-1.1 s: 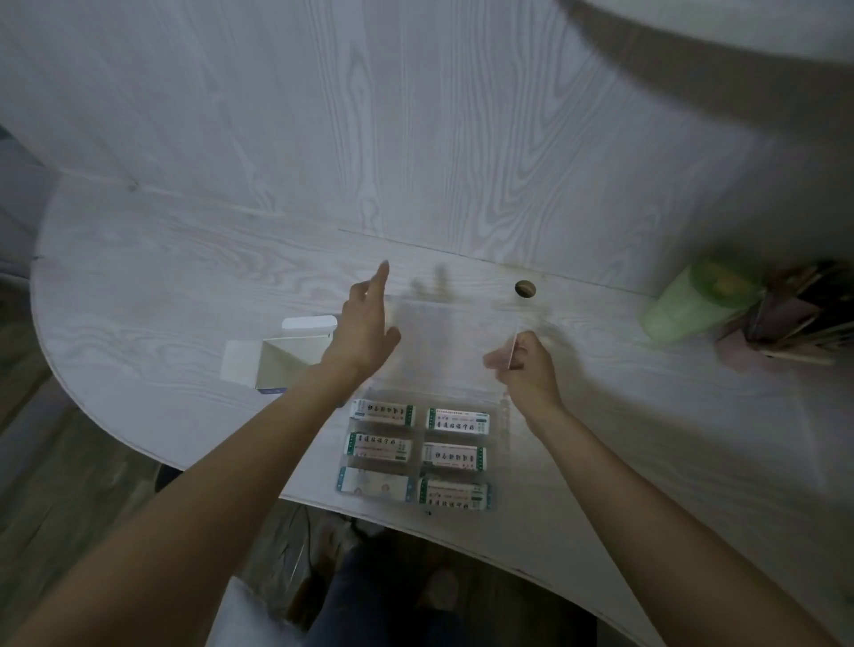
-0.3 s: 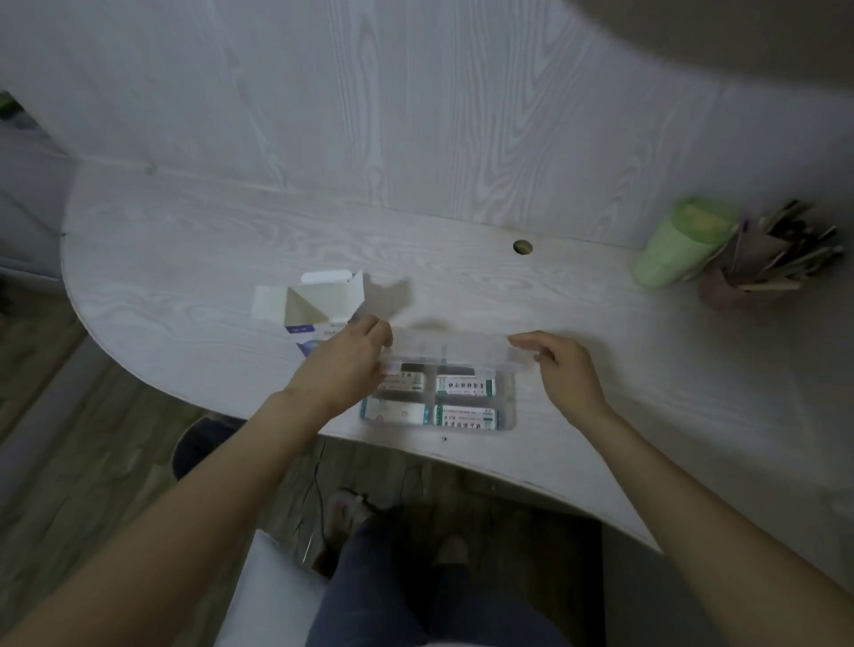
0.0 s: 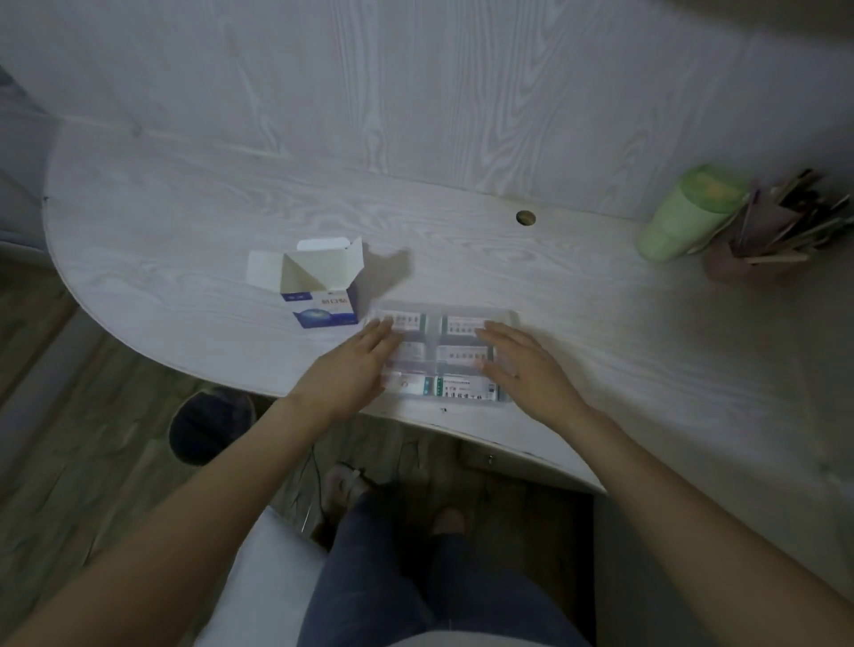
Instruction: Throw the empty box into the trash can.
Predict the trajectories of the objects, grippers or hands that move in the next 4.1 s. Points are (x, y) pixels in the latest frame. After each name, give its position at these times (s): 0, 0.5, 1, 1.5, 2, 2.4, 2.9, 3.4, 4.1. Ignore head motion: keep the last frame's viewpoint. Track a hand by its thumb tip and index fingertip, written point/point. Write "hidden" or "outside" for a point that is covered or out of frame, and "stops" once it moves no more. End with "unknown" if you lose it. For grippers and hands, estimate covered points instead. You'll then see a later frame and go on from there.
white and blue cardboard box: (320, 284) (320, 284) (320, 284) (320, 284) (320, 284) (320, 284) (317, 282) (81, 326) (151, 423)
left hand: (388, 374)/(402, 318) (392, 411)/(414, 344) (394, 396)/(413, 342) (386, 396)/(410, 343) (395, 392)/(411, 343) (384, 355)/(382, 335) (295, 307)/(275, 278) (39, 325)/(48, 319) (129, 430)/(130, 424)
right hand: (479, 359)/(476, 327) (466, 392)/(469, 344) (461, 404)/(468, 339) (466, 402)/(470, 344) (470, 394)/(470, 344) (426, 366)/(445, 330) (321, 299)/(324, 270) (56, 306)/(83, 283) (149, 412)/(156, 406)

